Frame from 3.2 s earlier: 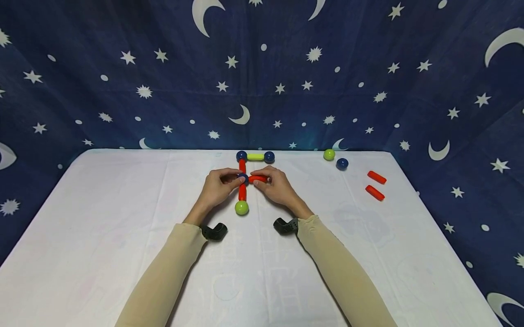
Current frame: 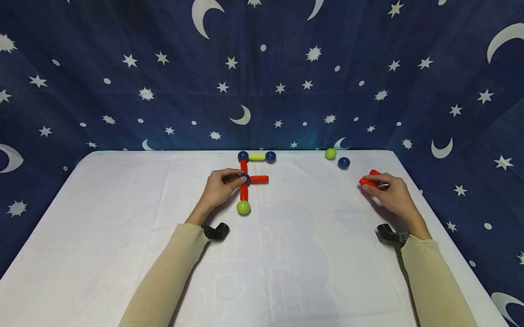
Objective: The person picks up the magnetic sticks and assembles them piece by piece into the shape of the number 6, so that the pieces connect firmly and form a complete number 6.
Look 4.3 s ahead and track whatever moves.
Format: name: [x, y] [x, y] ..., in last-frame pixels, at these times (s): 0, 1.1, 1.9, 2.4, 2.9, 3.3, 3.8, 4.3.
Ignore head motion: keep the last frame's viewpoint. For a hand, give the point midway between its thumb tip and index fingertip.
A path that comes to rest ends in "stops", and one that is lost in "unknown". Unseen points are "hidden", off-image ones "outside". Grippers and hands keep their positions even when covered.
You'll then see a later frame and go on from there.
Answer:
red magnetic stick: [368, 183] [288, 187] [263, 203] stops
right hand: [368, 184] [283, 189] [257, 206] [255, 209] [256, 208] [256, 209] [272, 192] [315, 167]

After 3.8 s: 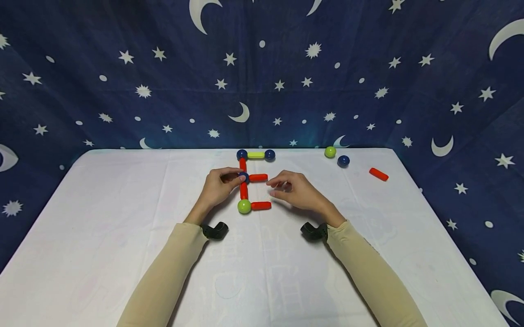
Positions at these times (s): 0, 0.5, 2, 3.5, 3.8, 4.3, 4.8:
dark blue magnetic ball: [343, 161] [343, 161] [337, 162] [274, 176] stops
right hand: [271, 190] [315, 165] [340, 160] [275, 175] [274, 175] [281, 172] [313, 168]

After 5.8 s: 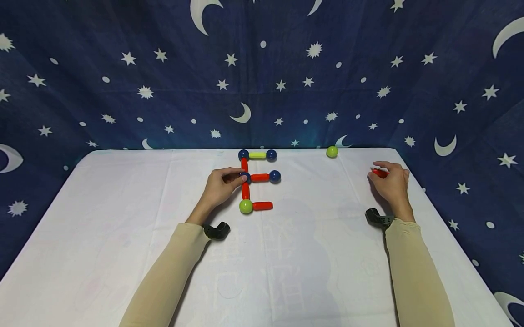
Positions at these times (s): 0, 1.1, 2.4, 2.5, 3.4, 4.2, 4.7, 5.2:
red magnetic stick: [380, 174] [352, 164] [283, 192] [282, 192] [278, 191] stops
right hand: [377, 168] [351, 164] [282, 186] [281, 186] [277, 186] [284, 182] [310, 166] [338, 152]

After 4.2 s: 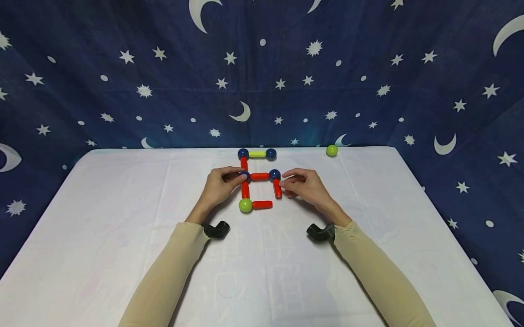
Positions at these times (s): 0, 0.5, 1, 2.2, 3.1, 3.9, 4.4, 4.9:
lime green magnetic ball: [332, 150] [332, 150] [332, 150] [328, 152] [285, 198] [279, 203] stops
left hand: [246, 174] [246, 174] [246, 174] [246, 174] [246, 174] [245, 174] [246, 174] [251, 204]
right hand: [283, 181] [310, 165] [337, 151] [330, 150] [286, 200] [280, 205] stops

